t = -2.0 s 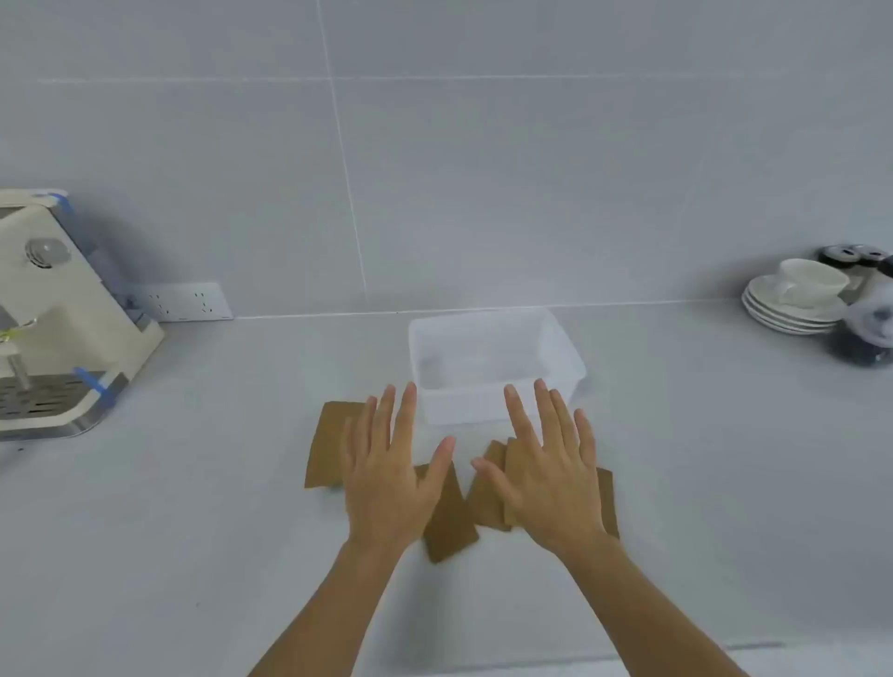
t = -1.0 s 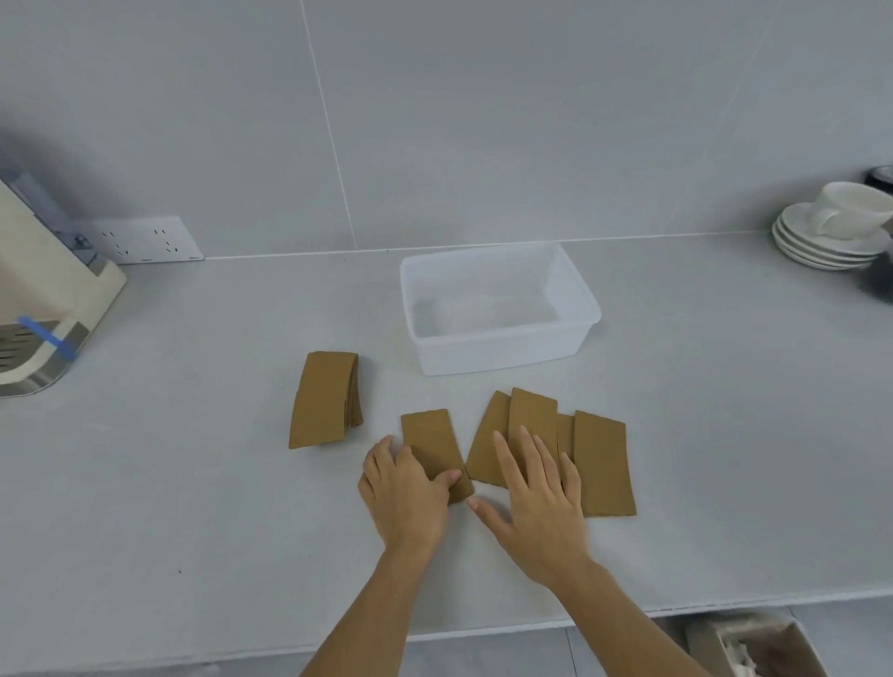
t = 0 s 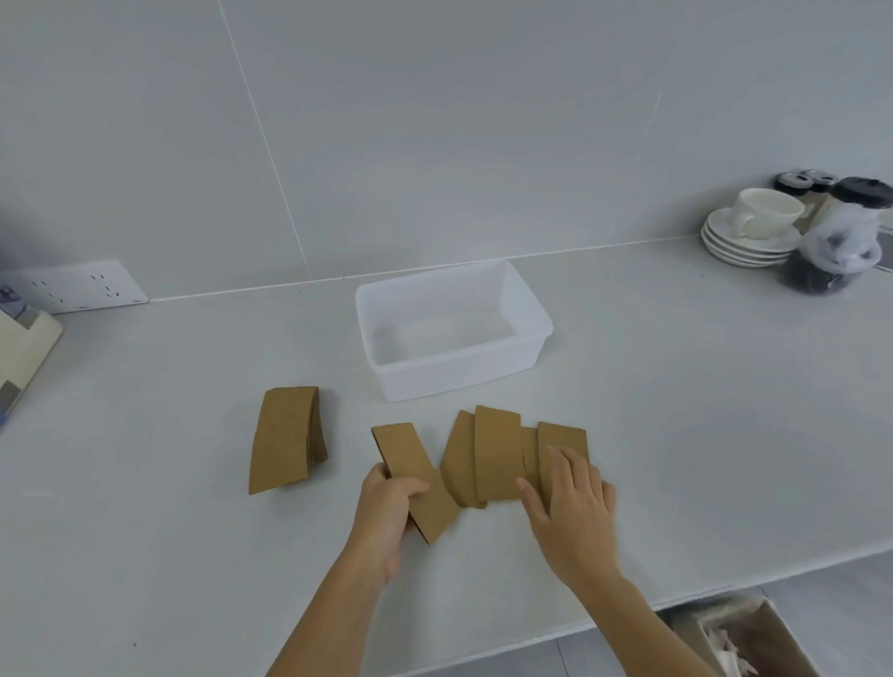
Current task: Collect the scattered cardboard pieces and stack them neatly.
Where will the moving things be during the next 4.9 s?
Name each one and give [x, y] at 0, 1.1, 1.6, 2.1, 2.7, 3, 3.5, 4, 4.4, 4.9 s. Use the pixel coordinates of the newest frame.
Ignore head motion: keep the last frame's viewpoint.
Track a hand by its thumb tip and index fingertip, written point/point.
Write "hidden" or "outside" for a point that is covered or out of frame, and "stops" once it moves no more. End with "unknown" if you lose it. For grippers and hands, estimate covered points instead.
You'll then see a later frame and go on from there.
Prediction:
brown cardboard piece: [414, 479] [518, 438] [509, 460] [494, 472] [483, 480] [490, 477] [496, 475] [482, 477] [441, 471] [420, 481]
brown cardboard piece: [564, 458] [585, 443] [524, 442] [490, 471] [479, 479] [486, 477] [491, 475] hidden hidden hidden
brown cardboard piece: [530, 461] [530, 461] [530, 461] [530, 461] [559, 464] [576, 460] [522, 443] [488, 467] [448, 464] [429, 474]
left hand: [424, 484]/[420, 461] [494, 396]/[502, 408] [497, 403]/[524, 416] [482, 426]/[503, 432] [479, 439]/[493, 443] [490, 438]/[501, 439] [498, 427]/[515, 426] [488, 447]/[503, 441] [439, 438]/[457, 432] [419, 441]/[435, 435]
right hand: [521, 479]/[548, 449] [589, 448]/[590, 425] [525, 443]/[530, 419] [518, 455]/[541, 439] [539, 483]/[583, 459] [565, 473]/[593, 446] [534, 444]/[534, 423] [499, 462]/[506, 439] [512, 464]/[537, 458] [487, 477]/[534, 451]

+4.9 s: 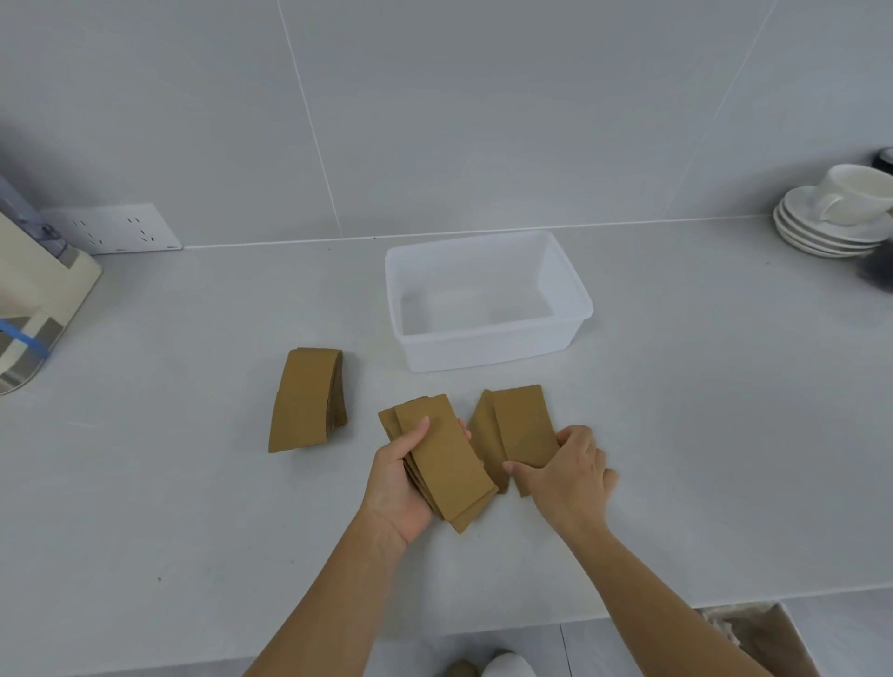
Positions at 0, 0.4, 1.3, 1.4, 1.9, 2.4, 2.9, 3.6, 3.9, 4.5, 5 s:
brown cardboard piece: [437, 465] [446, 464] [419, 466] [410, 463] [394, 471] [412, 469] [427, 458] [440, 455] [440, 449] [361, 391] [295, 379]
brown cardboard piece: [526, 434] [520, 416] [432, 453] [421, 452] [405, 461] [422, 460] hidden hidden hidden hidden hidden
brown cardboard piece: [487, 437] [487, 437] [487, 437] [487, 437] [487, 437] [495, 431] [460, 433] [454, 450] [463, 443] [349, 384] [236, 361]
left hand: [439, 418]/[456, 414] [453, 415]/[471, 415] [437, 432]/[438, 422] [426, 432]/[426, 421] [407, 439]/[407, 433] [426, 439]/[426, 431] [432, 421]/[439, 419] [442, 418]/[455, 417] [449, 416]/[462, 417] [347, 370]/[322, 350] [282, 360]/[294, 342]
right hand: [506, 459]/[557, 438] [525, 428]/[548, 410] [478, 437]/[499, 420] [488, 437]/[529, 413] [467, 460]/[527, 411] [498, 464]/[527, 432] [472, 449]/[494, 425] [463, 460]/[467, 449] [453, 438]/[453, 442] [372, 388]/[379, 377] [305, 374]/[318, 374]

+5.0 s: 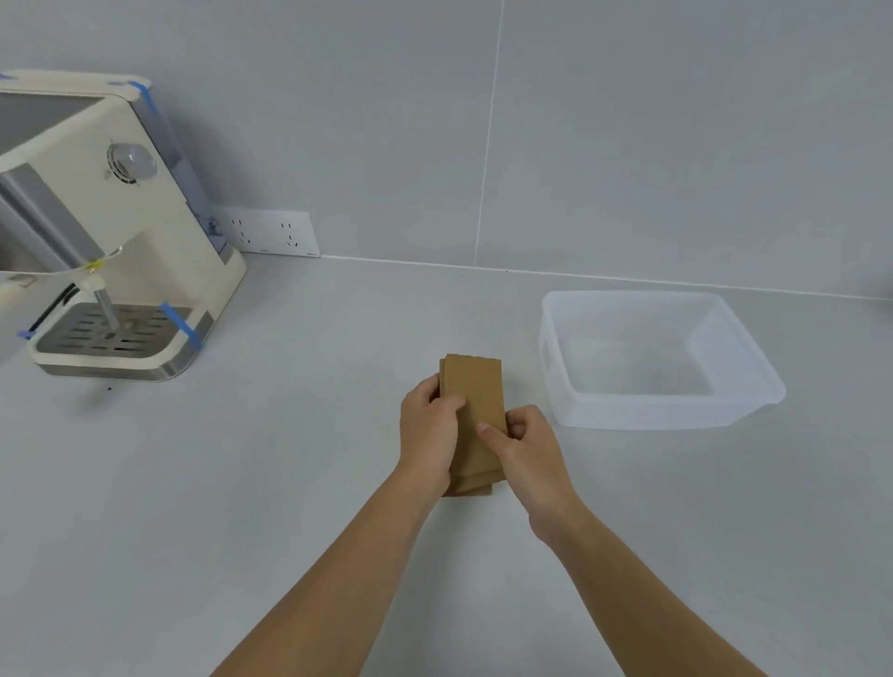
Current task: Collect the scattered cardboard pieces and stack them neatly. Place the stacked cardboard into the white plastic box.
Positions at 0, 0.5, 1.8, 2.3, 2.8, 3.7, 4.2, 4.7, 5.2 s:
stack of brown cardboard pieces: [467, 482] [470, 441] [470, 430] [453, 441] [467, 436] [465, 434] [466, 419] [463, 429] [459, 431]
left hand: [459, 401]/[476, 385] [456, 406]/[470, 390] [465, 422]/[480, 410] [450, 479]/[442, 389] [451, 471]/[445, 414] [451, 471]/[426, 387] [449, 456]/[435, 382] [442, 471]/[432, 392] [433, 470]/[425, 394]
right hand: [481, 419]/[491, 421] [473, 427]/[484, 428] [442, 446]/[479, 405] [476, 455]/[451, 404] [482, 493]/[486, 372] [479, 472]/[493, 407] [487, 460]/[497, 391] [484, 463]/[496, 396] [484, 469]/[494, 399]

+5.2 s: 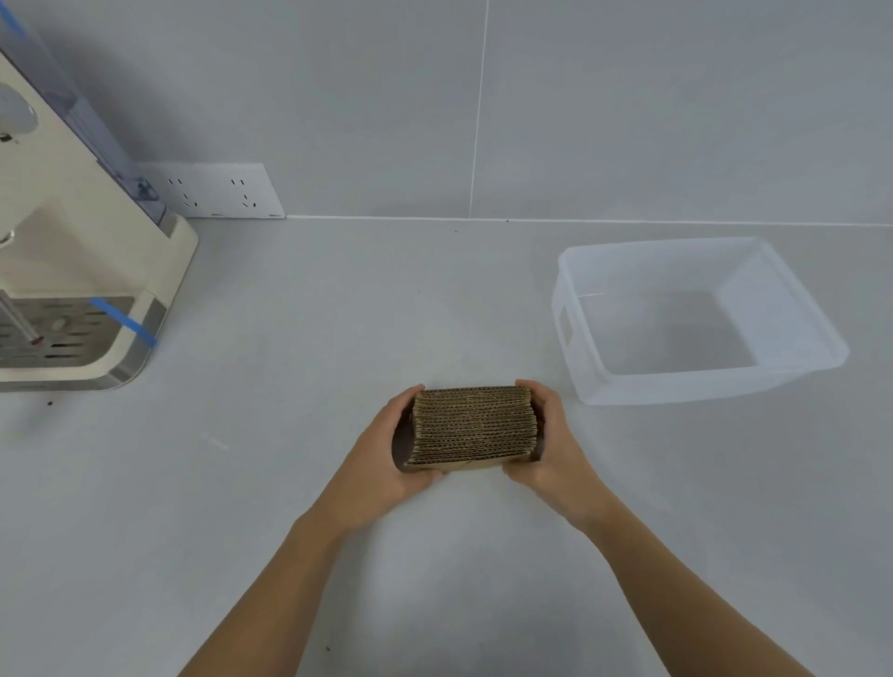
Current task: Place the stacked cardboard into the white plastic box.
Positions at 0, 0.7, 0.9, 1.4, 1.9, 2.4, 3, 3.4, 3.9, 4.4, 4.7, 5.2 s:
stack of brown cardboard pieces: [473, 427] [473, 427] [473, 428] [465, 426] [453, 406] [545, 347] [701, 276] [693, 274] [648, 298] [619, 320] [608, 326] [629, 326]
left hand: [446, 472]/[429, 385] [438, 476]/[430, 391] [436, 473]/[427, 394] [430, 466]/[421, 396] [414, 439]/[389, 412] [509, 393]/[457, 337] [705, 316]/[630, 301] [707, 305]/[667, 308] [679, 309]/[639, 315] [641, 323]/[608, 336] [640, 328]/[608, 337] [643, 309]/[644, 321]
right hand: [503, 464]/[511, 385] [515, 471]/[511, 387] [512, 467]/[509, 396] [511, 458]/[529, 415] [510, 409]/[526, 393] [626, 332]/[632, 321] [775, 225]/[761, 222] [712, 224]/[723, 227] [643, 254]/[648, 255] [614, 284]/[606, 288] [605, 284]/[594, 296] [611, 269]/[600, 289]

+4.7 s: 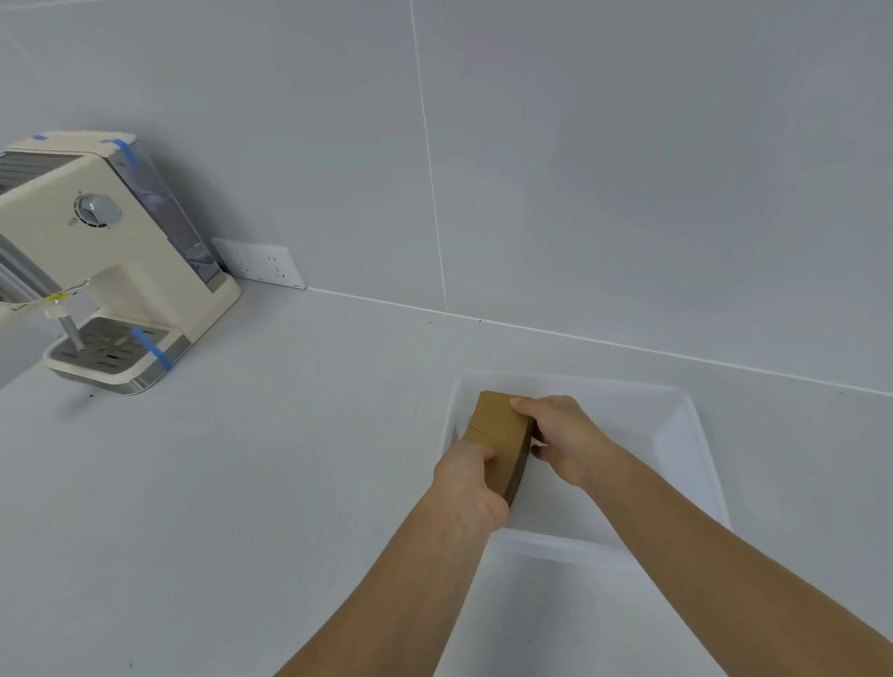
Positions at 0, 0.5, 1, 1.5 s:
left hand: [509, 455]/[494, 455] [499, 436]/[494, 449] [449, 384]/[470, 416] [448, 389]/[463, 422]
right hand: [510, 401]/[509, 410] [513, 387]/[496, 405] [521, 393]/[509, 411] [511, 386]/[490, 407]

